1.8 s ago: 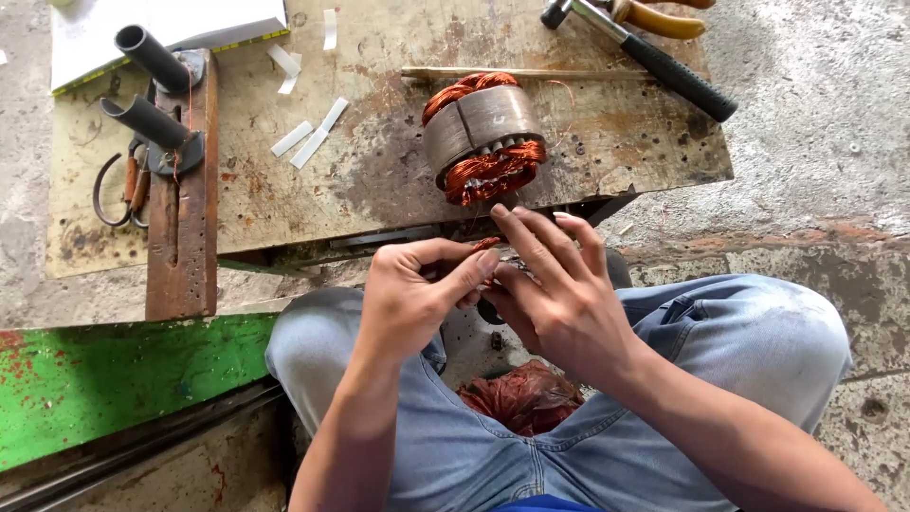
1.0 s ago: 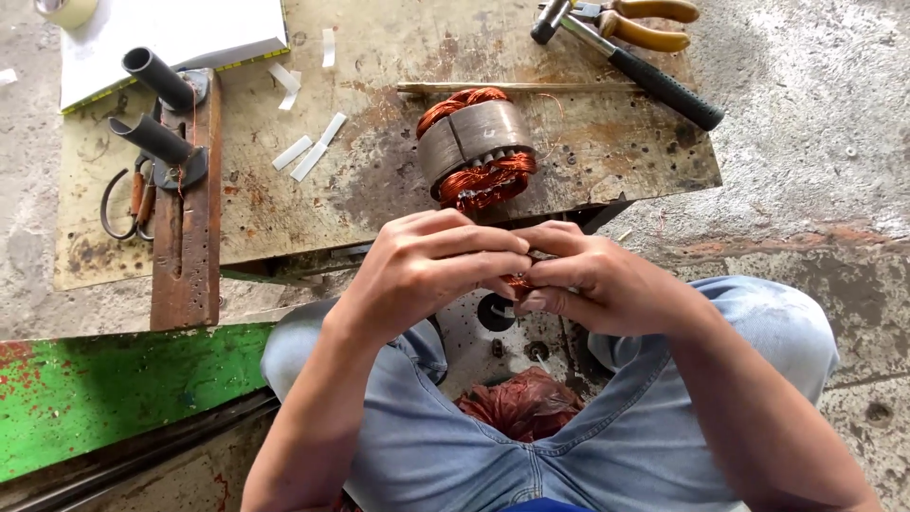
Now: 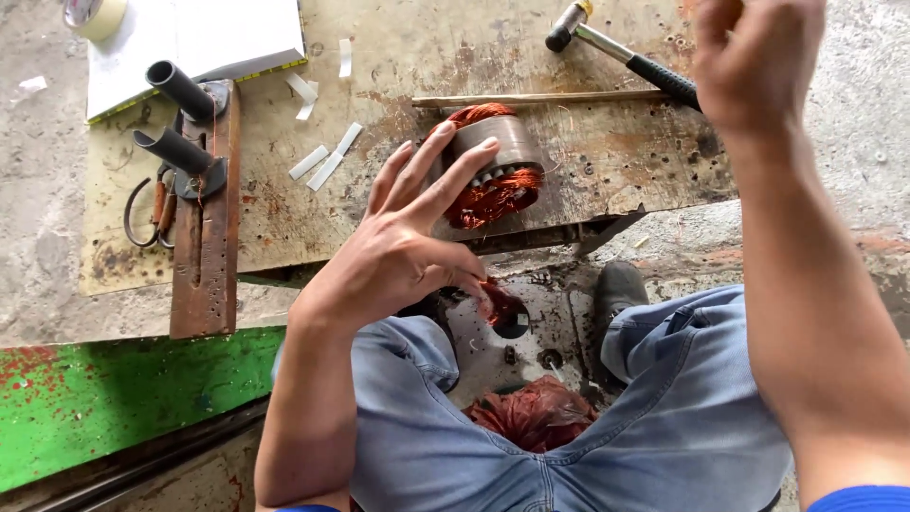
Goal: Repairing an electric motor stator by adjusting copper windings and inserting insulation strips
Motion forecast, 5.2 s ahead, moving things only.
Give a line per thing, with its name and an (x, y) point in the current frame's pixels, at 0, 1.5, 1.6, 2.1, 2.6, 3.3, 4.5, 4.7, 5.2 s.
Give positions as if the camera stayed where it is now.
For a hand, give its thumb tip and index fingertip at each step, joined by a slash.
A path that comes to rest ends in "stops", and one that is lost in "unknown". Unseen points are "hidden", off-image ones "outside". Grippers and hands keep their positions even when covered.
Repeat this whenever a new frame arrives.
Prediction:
steel motor stator with copper windings: (491, 161) (450, 170) (450, 169) (456, 168) stops
yellow-handled needle-nose pliers: hidden (490, 291) (492, 291) (502, 287) (507, 283) (498, 288) (497, 290) (499, 289) (500, 296)
small copper wire coil: (499, 303) (444, 320) (442, 319) (449, 314) (446, 309) (445, 304) stops
left hand: (477, 274)/(485, 282) (440, 288)/(437, 305) (440, 289)/(437, 304) (439, 288)/(438, 302) (438, 288)/(445, 297) (443, 280)/(450, 291) (440, 276)/(445, 288) stops

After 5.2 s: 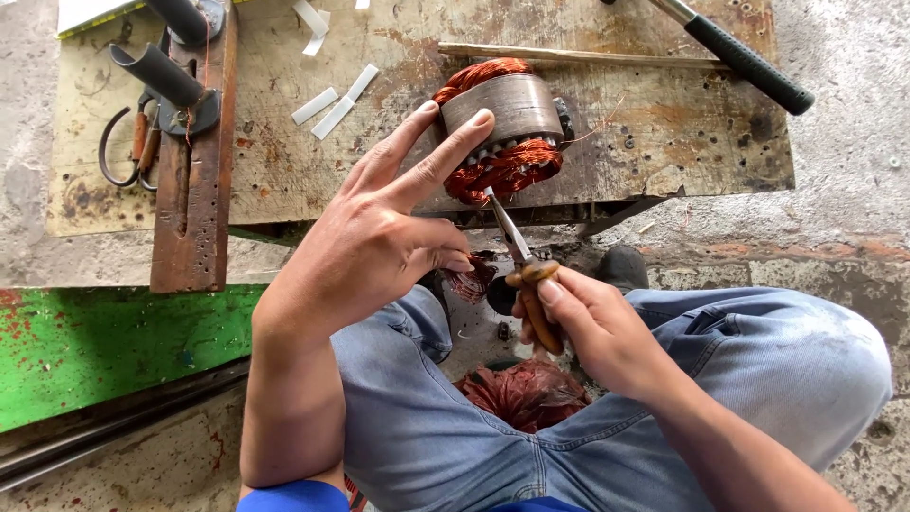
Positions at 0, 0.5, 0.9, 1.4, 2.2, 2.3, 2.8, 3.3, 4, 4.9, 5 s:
yellow-handled needle-nose pliers: (533, 279) (515, 280) (531, 280) (536, 286) (532, 276) (531, 275) (540, 288) (534, 283) (516, 296) (596, 334) (677, 313)
white insulation strip: (489, 192) (485, 193) (486, 194) (486, 196) (487, 193) (486, 194) (486, 197) (487, 198) (487, 200) (490, 232) (573, 207)
right hand: (545, 285)/(510, 290) (530, 286)/(500, 299) (548, 287)/(504, 284) (555, 291)/(513, 289) (551, 281)/(506, 280) (549, 278)/(503, 279) (559, 286)/(516, 316) (561, 282)/(502, 289) (523, 309)/(492, 315) (599, 350)/(586, 369) (688, 344)/(658, 335)

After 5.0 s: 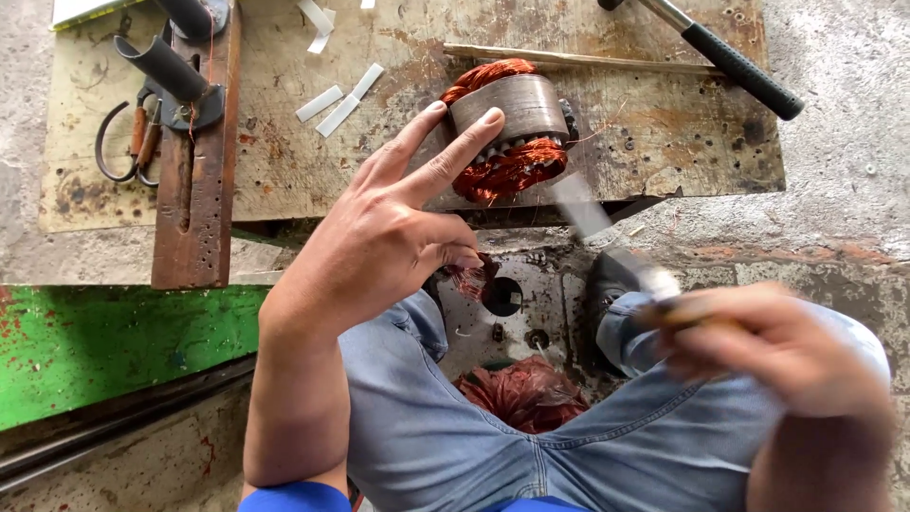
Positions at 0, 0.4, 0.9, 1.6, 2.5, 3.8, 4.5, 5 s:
steel motor stator with copper windings: (508, 125) (504, 129) (506, 132) (511, 129) (529, 127) (515, 128) (550, 123) (516, 133)
yellow-handled needle-nose pliers: (680, 310) (722, 96) (700, 102) stops
small copper wire coil: (469, 276) (477, 283) (501, 271) (519, 247) (520, 227) (514, 204) (573, 214) (520, 205)
white insulation strip: (580, 206) (637, 9) (606, 37) stops
left hand: (475, 249)/(464, 266) (480, 251)/(471, 271) (509, 241)/(486, 256) (516, 219)/(493, 236) (540, 218)/(511, 225) (515, 211)/(490, 221) (550, 140)/(558, 89) (527, 83)/(546, 40)
right hand: (690, 340)/(661, 332) (701, 125)/(756, 149) (554, 282)/(587, 249) (479, 261)/(501, 254) (495, 252)/(492, 240) (488, 239)/(499, 222) (534, 230)/(548, 221) (510, 234)/(528, 225)

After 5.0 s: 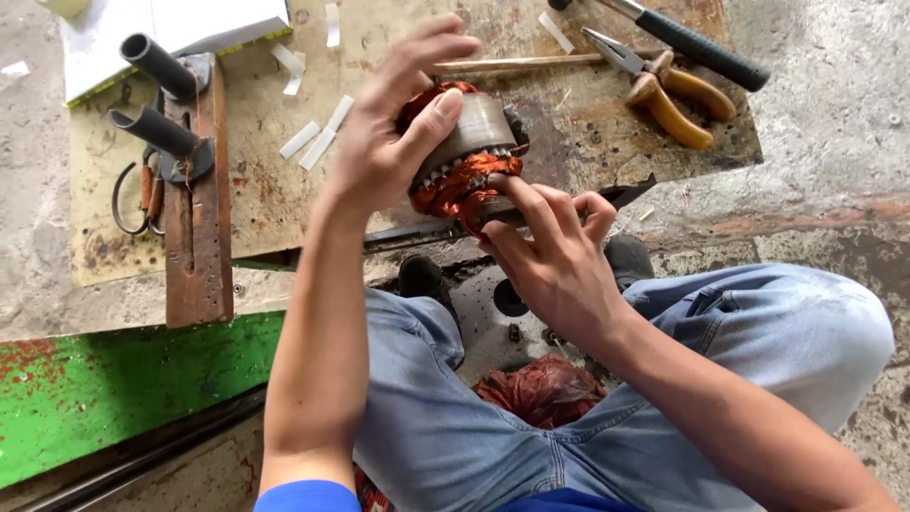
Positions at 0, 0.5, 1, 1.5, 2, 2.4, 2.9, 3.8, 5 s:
steel motor stator with copper windings: (462, 145) (457, 151) (477, 138) stops
left hand: (456, 100)/(471, 57) (434, 115)/(449, 86) (443, 92)/(467, 79) (498, 101)/(512, 86) (446, 1)/(485, 39) (464, 155)/(473, 147) (473, 152)/(447, 148) (455, 143)/(466, 95) (457, 120)/(454, 121)
right hand: (479, 238)/(493, 229) (535, 210)/(514, 203) (551, 198)/(532, 188) (544, 198)/(532, 200) (551, 195)/(528, 189) (520, 182)/(531, 191) (527, 181)/(526, 181) (526, 168)/(532, 163) (511, 177)/(532, 164)

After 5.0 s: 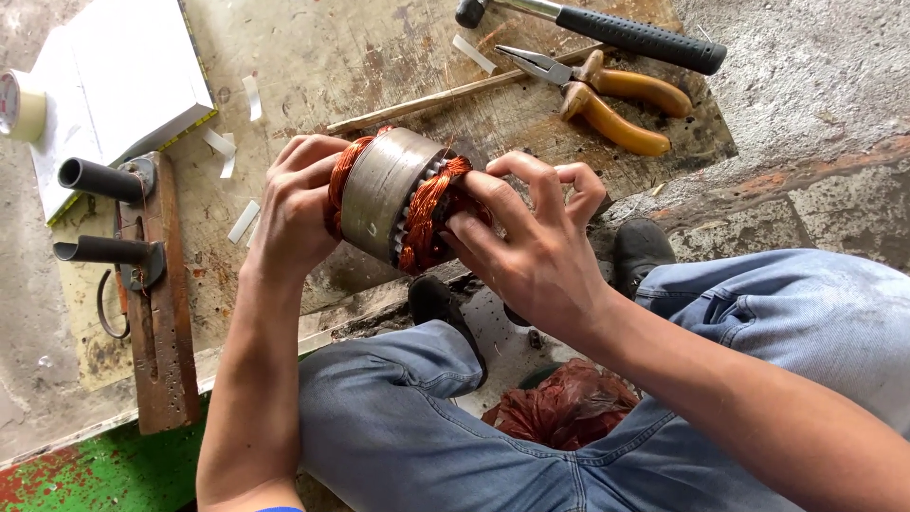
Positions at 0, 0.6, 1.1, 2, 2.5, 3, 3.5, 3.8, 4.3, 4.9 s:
left hand: (379, 176)/(374, 179) (373, 170)/(369, 188) (367, 168)/(367, 192) (375, 177)/(368, 190) (374, 173)/(372, 167) (372, 180)/(362, 174) (389, 201)/(376, 179) (391, 192)/(379, 182) (382, 182)/(367, 160) (385, 185)/(381, 178)
right hand: (437, 234)/(455, 218) (439, 231)/(465, 211) (446, 235)/(456, 228) (445, 231)/(449, 218) (454, 216)/(453, 218) (448, 227)/(459, 215) (445, 234)/(452, 214) (452, 234)/(453, 217) (439, 231)/(461, 221) (445, 229)/(460, 210)

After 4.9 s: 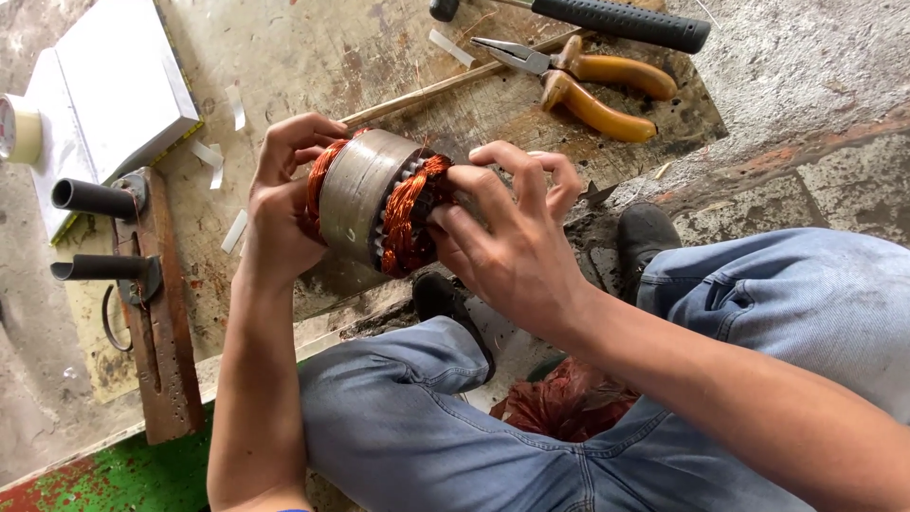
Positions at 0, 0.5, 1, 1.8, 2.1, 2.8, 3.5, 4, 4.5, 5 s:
left hand: (369, 187)/(363, 181) (368, 186)/(358, 192) (367, 187)/(359, 184) (343, 186)/(342, 165) (361, 201)/(350, 204) (355, 181)/(353, 169) (334, 193)/(335, 149) (355, 185)/(352, 157) (365, 195)/(346, 209) (358, 208)/(332, 227)
right hand: (430, 229)/(443, 210) (430, 233)/(440, 221) (443, 230)/(445, 223) (422, 229)/(436, 215) (415, 231)/(438, 212) (423, 230)/(439, 210) (432, 237)/(450, 228) (440, 226)/(443, 224) stops

